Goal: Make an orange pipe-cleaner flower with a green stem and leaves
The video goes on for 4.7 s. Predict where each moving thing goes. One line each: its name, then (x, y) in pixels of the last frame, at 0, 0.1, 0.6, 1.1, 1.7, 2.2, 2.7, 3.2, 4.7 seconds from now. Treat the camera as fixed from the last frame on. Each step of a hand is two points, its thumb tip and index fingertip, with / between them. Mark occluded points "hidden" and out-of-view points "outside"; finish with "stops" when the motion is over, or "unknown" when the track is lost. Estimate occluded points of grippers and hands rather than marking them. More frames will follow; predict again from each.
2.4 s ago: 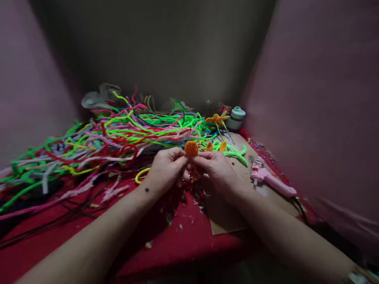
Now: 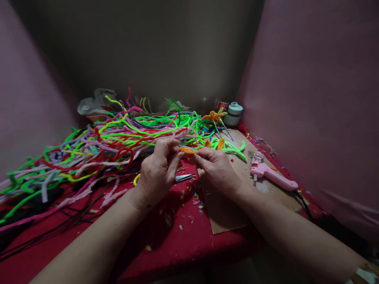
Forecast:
orange pipe-cleaner petal: (187, 151) (188, 150) (190, 152) (191, 152) (195, 156) (190, 153) (188, 156) (187, 158) (186, 161)
left hand: (181, 156)/(178, 146) (181, 156)/(180, 150) (180, 156)/(183, 155) (182, 158)/(189, 159) (184, 163)/(196, 162) (182, 160)/(186, 157) (185, 153)/(182, 154) (185, 154)/(184, 156) (181, 156)/(182, 160)
right hand: (192, 157)/(189, 163) (193, 155)/(190, 161) (194, 155)/(190, 163) (194, 156)/(187, 160) (202, 156)/(191, 151) (194, 158)/(188, 165) (191, 163)/(196, 175) (192, 164)/(197, 175) (190, 166)/(188, 175)

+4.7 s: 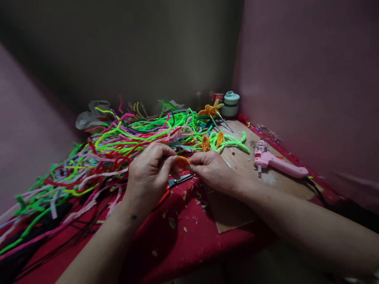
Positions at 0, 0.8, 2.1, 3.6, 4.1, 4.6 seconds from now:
orange pipe-cleaner petal: (182, 162) (183, 152) (180, 160) (181, 166) stops
orange pipe-cleaner petal: (205, 143) (205, 143) (206, 142) (192, 139) (187, 155) (189, 160)
left hand: (174, 158)/(177, 162) (173, 151)/(169, 147) (182, 168)/(177, 177) (188, 156)/(187, 157) (190, 163)/(188, 165) (192, 167)/(185, 177)
right hand: (187, 166)/(186, 176) (188, 163)/(190, 166) (212, 136)/(211, 131) (191, 147)/(198, 137) (184, 150)/(182, 153) (185, 151)/(184, 154)

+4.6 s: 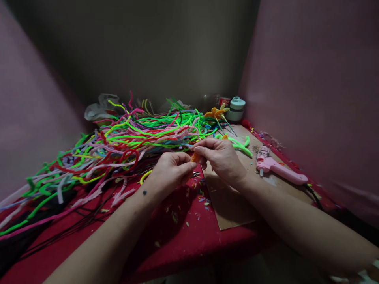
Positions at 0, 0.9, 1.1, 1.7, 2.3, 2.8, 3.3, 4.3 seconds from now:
orange pipe-cleaner petal: (195, 158) (192, 146) (191, 145) (187, 141) (169, 139) (177, 141) stops
pink hot glue gun: (273, 165) (266, 161) (266, 162) (289, 130) (218, 136) (218, 141) stops
left hand: (199, 164)/(192, 173) (194, 154)/(194, 164) (193, 154)/(191, 162) (189, 150)/(187, 156) (175, 145)/(170, 153) (183, 148)/(176, 155) stops
right hand: (193, 148)/(193, 151) (273, 166)/(263, 152) (272, 167)/(266, 151) (280, 142)/(268, 135) (210, 147)/(207, 151) (210, 152)/(211, 160) (210, 155)/(210, 161) (211, 155)/(212, 163)

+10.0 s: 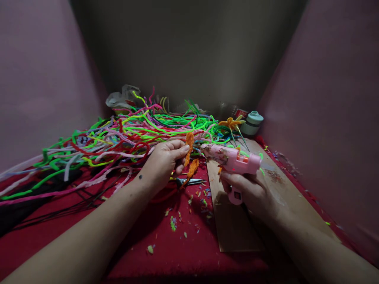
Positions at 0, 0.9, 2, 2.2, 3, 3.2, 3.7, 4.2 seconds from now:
pink hot glue gun: (236, 160) (237, 159) (236, 161) (236, 162) (236, 163) (237, 161) (240, 160) (245, 151)
right hand: (222, 174)/(229, 183) (223, 172)/(226, 181) (223, 174)/(224, 182) (223, 174)/(222, 180) (223, 175)/(223, 183) (223, 175)/(228, 185) (226, 173)/(226, 181) (231, 163)/(228, 159)

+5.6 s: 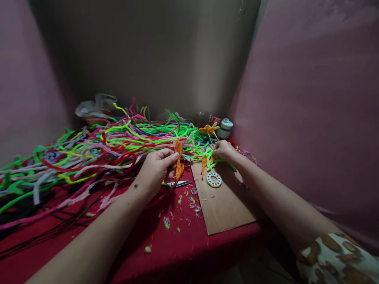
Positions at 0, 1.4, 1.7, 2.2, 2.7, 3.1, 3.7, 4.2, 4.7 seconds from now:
orange pipe-cleaner petal: (178, 148) (189, 155) (190, 156) (190, 156) (189, 156) (189, 156) (189, 157) (188, 157) (186, 155)
left hand: (182, 156)/(176, 163) (190, 162)/(184, 169) (190, 163)/(184, 170) (190, 163)/(184, 170) (189, 164)/(184, 170) (190, 164)/(184, 171) (191, 165)/(185, 172) (191, 164)/(186, 172) (188, 162)/(185, 167)

